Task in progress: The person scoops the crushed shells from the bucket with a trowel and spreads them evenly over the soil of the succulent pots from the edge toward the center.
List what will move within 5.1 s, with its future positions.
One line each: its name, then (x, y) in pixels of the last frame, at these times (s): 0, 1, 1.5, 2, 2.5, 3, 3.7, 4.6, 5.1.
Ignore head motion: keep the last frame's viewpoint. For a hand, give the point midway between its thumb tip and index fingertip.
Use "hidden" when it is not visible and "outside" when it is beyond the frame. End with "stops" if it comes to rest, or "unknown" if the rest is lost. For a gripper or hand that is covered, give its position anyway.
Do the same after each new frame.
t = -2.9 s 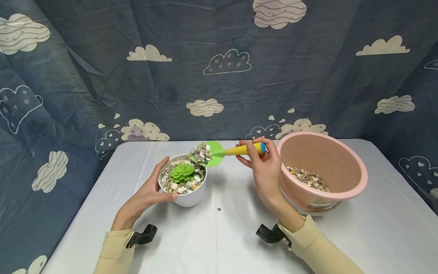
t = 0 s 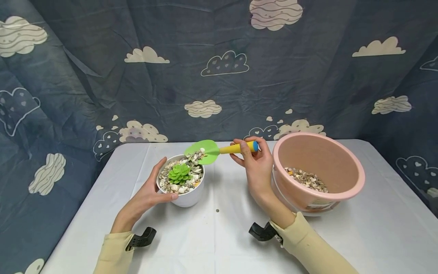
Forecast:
green trowel with yellow handle: (220, 151) (223, 156) (223, 158) (222, 159) (220, 162) (219, 160) (217, 156) (227, 151) (247, 142)
right hand: (249, 142) (250, 150) (249, 153) (249, 156) (245, 160) (245, 160) (244, 156) (261, 146) (290, 137)

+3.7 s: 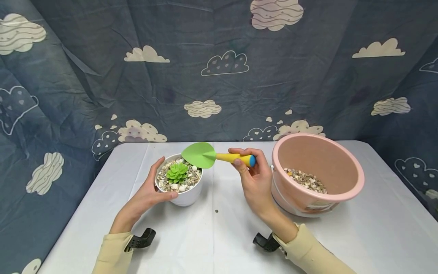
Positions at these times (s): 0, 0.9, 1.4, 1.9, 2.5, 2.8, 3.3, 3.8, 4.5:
green trowel with yellow handle: (217, 156) (226, 151) (247, 143) (282, 134) (321, 131) (336, 129) (332, 140) (317, 165) (310, 171)
right hand: (244, 156) (261, 146) (290, 137) (335, 128) (384, 118) (401, 111) (371, 113) (335, 131) (323, 137)

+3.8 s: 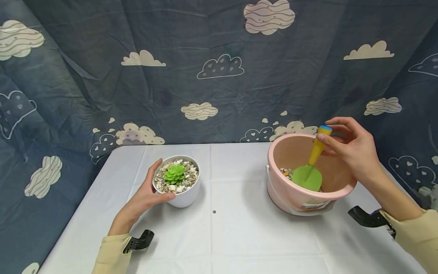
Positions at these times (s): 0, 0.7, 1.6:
green trowel with yellow handle: (311, 164) (305, 170) (299, 170)
right hand: (327, 131) (317, 137) (310, 137)

